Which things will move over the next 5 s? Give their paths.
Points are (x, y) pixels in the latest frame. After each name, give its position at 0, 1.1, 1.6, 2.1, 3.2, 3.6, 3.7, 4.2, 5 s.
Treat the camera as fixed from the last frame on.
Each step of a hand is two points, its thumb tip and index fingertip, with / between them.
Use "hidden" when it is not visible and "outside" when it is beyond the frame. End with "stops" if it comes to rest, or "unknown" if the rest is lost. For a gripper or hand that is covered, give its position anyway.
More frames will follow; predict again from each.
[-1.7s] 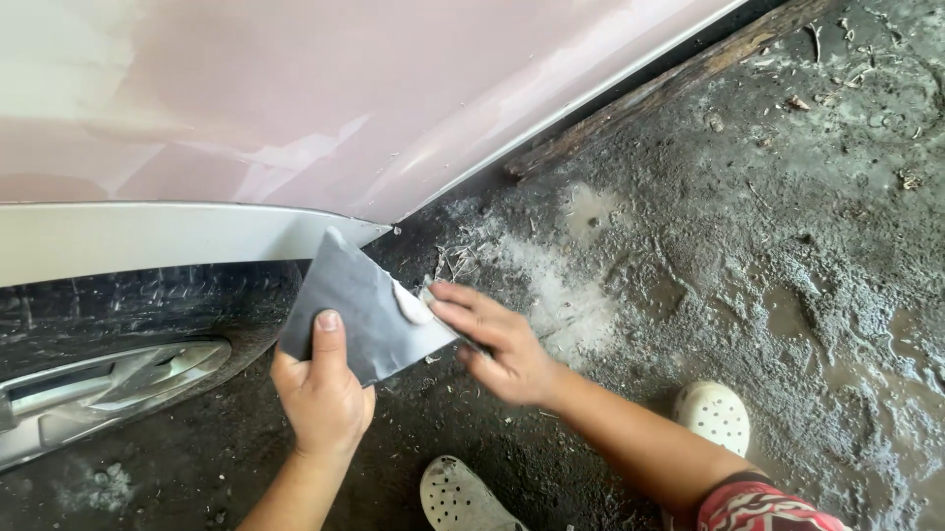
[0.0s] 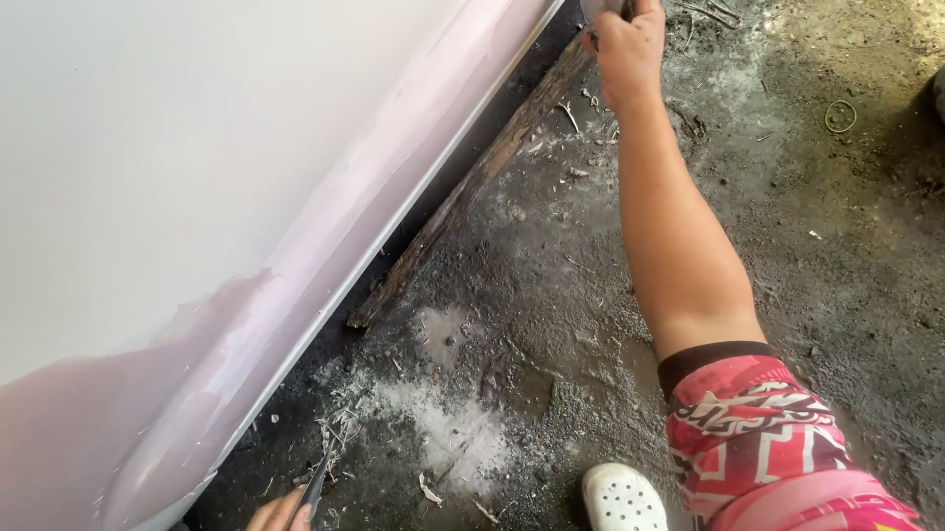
wide metal putty scraper: (313, 490) (312, 492) (316, 489) (316, 487) (317, 493) (322, 492) (322, 493) (321, 502) (319, 508)
small metal putty spreader: (604, 7) hidden hidden (593, 15) (590, 20) (589, 22) (581, 28) (561, 58) (542, 86)
left hand: (304, 507)/(299, 490) (306, 502)/(300, 487) (310, 497)/(304, 484) (312, 501)/(306, 487) (310, 506)/(302, 491) (310, 504)/(303, 492) (310, 506)/(304, 493) (309, 517)/(304, 502) (307, 528)/(302, 511)
right hand: (598, 5)/outside (571, 7)/(571, 26) outside/(585, 10) (575, 5)/(575, 5) (577, 4)/(580, 23) (580, 30)/(584, 5) (575, 43)/(582, 3) (550, 82)/(578, 9) (529, 117)/(556, 46)

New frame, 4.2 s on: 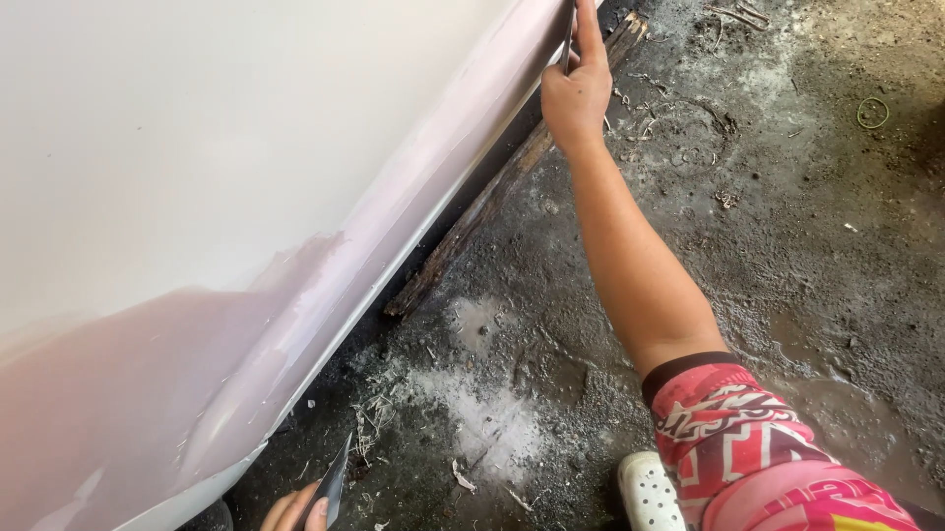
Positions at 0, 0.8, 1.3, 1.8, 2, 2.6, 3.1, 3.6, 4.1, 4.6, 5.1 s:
wide metal putty scraper: (334, 482) (332, 488) (332, 490) (329, 498) (327, 498) (323, 504) (319, 508) (315, 510) (312, 520) (309, 525) outside
small metal putty spreader: (569, 40) (550, 68) (540, 92) (513, 119) (503, 130) (477, 157) (455, 181) (430, 214) (396, 256) (369, 291) (344, 327)
left hand: (322, 497)/(316, 483) (321, 507)/(315, 491) (318, 512)/(313, 496) (314, 519)/(309, 501) (312, 522)/(307, 504) outside/(310, 510) outside/(303, 513) outside/(301, 515) outside/(300, 523) outside/(300, 530) outside
right hand: (558, 65)/outside (537, 100)/(565, 27) (527, 126)/(556, 52) (501, 150)/(524, 77) (495, 160)/(514, 87) (470, 189)/(488, 116) (449, 211)/(465, 144) (425, 236)/(436, 173) (393, 274)/(399, 218) (366, 302)/(369, 253) (350, 337)/(343, 289)

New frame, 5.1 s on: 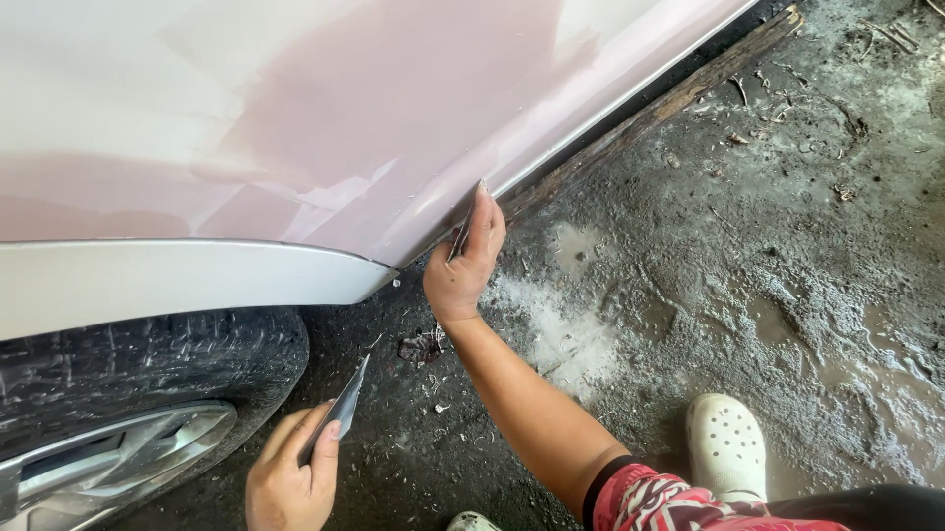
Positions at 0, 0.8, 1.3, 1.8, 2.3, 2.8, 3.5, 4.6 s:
wide metal putty scraper: (341, 409) (324, 405) (310, 411) (325, 398) (370, 394) (393, 379) (525, 308) (493, 293)
small metal putty spreader: (464, 226) (405, 277) (387, 386) (431, 380) (475, 382) (575, 232) (604, 201) (580, 270)
left hand: (333, 428)/(331, 406) (316, 426)/(308, 402) (286, 423)/(291, 404) (291, 405)/(295, 368) (337, 392)/(336, 362) (361, 368)/(359, 346) (507, 297)/(513, 299) (456, 307)/(455, 280)
right hand: (457, 242)/(484, 186) (398, 299)/(418, 238) (410, 423)/(379, 370) (456, 400)/(418, 371) (486, 409)/(447, 366) (585, 247)/(568, 227) (601, 215)/(586, 195) (590, 291)/(554, 268)

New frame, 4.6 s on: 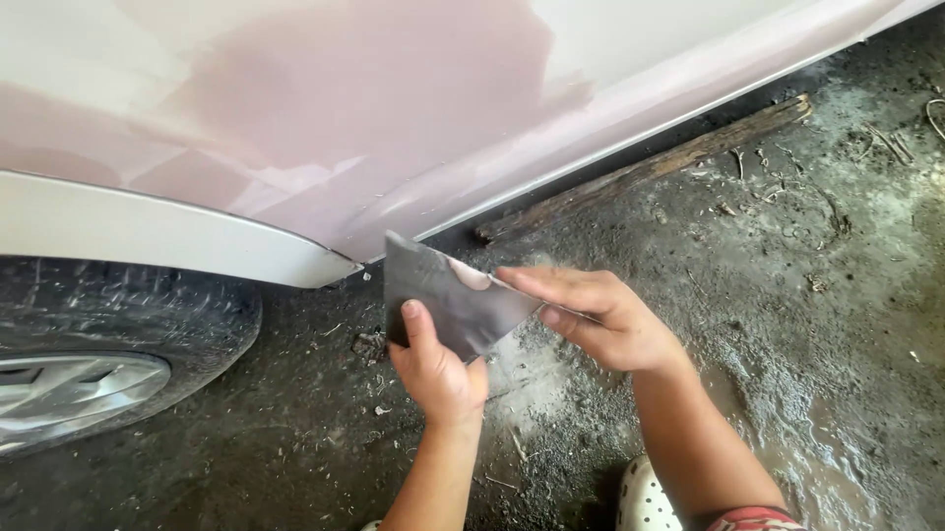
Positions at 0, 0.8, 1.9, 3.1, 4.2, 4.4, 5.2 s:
wide metal putty scraper: (450, 301) (387, 301) (216, 379) (296, 351) (224, 351) (229, 346) (274, 324)
small metal putty spreader: (540, 298) (465, 293) (395, 224) (362, 341) (316, 223) (342, 205) (506, 104)
left hand: (407, 308)/(414, 280) (385, 323)/(387, 308) (187, 418)/(214, 382) (252, 367)/(262, 324) (206, 386)/(226, 366) (211, 382)/(233, 362) (256, 356)/(277, 335)
right hand: (546, 321)/(515, 290) (483, 356)/(451, 321) (383, 270)/(367, 240) (402, 377)/(347, 356) (344, 276)/(302, 258) (366, 257)/(324, 241) (506, 183)/(473, 157)

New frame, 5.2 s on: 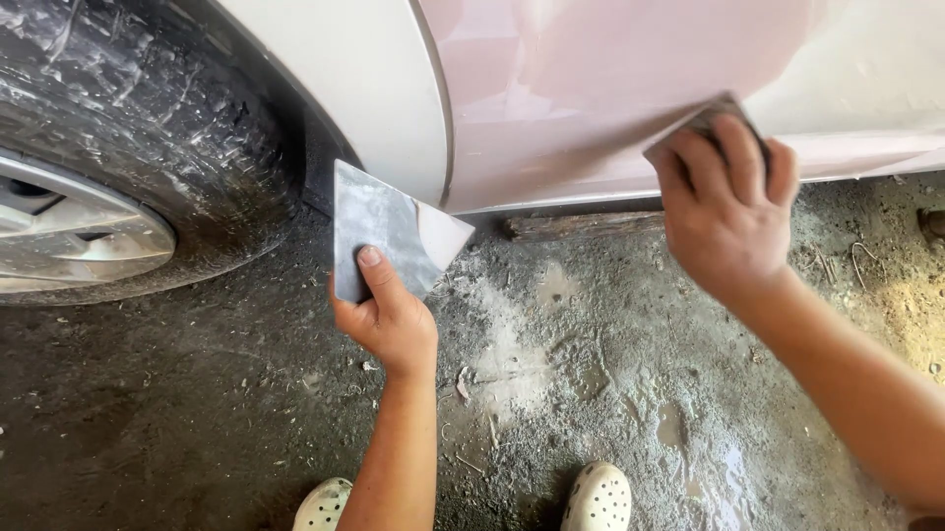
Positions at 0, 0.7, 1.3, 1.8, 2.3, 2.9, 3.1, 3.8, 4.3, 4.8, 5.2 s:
wide metal putty scraper: (391, 232) (359, 240) (382, 236) (395, 232) (478, 250) (469, 256) (423, 236) (444, 228) (444, 228) (456, 230) (441, 229)
small metal putty spreader: (704, 137) (544, 170) (544, 141) (698, 134) (614, 238) (583, 241) (651, 82) (706, 32) (590, 32) (768, 61) (569, 256)
left hand: (370, 254)/(379, 245) (316, 259)/(307, 222) (335, 251)/(334, 221) (360, 250)/(366, 227) (446, 245)/(451, 217) (444, 278)/(461, 274) (404, 261)/(421, 261) (424, 252)/(429, 238) (421, 252)/(426, 237) (429, 248)/(440, 232) (389, 229)/(394, 188)
right hand: (663, 193)/(649, 163) (533, 219)/(509, 193) (531, 201)/(511, 162) (664, 187)/(648, 152) (619, 293)/(581, 242) (587, 288)/(555, 263) (630, 147)/(604, 120) (662, 131)/(644, 82) (583, 125)/(549, 77) (704, 170)/(706, 109) (595, 302)/(532, 246)

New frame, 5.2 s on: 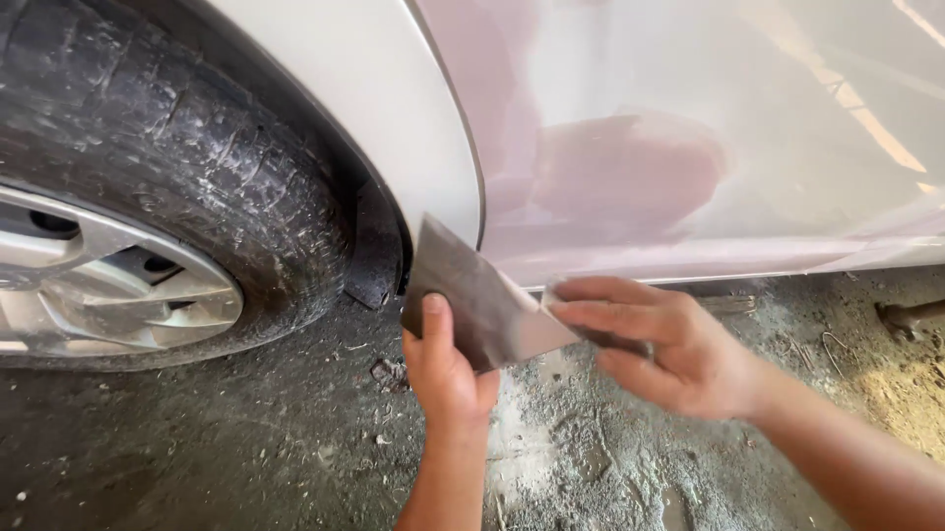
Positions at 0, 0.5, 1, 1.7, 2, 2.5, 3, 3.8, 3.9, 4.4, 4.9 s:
wide metal putty scraper: (475, 299) (405, 296) (339, 292) (327, 287) (328, 285) (339, 284) (342, 283) stops
small metal putty spreader: (588, 320) (515, 312) (540, 140) (498, 61) (471, 133) (416, 114) (382, 140) (484, 181) (583, 148) (519, 217) (478, 233)
left hand: (435, 299)/(436, 266) (373, 319)/(378, 295) (306, 311)/(309, 282) (293, 309)/(299, 283) (294, 306)/(302, 279) (303, 302)/(310, 275) (312, 299)/(320, 277) stops
right hand: (610, 357)/(559, 312) (560, 352)/(503, 318) (537, 186)/(558, 116) (500, 133)/(530, 28) (472, 173)/(494, 64) (440, 172)/(457, 52) (416, 202)/(429, 90) (492, 233)/(517, 136) (556, 200)/(585, 110) (517, 246)/(540, 164) (500, 266)/(512, 189)

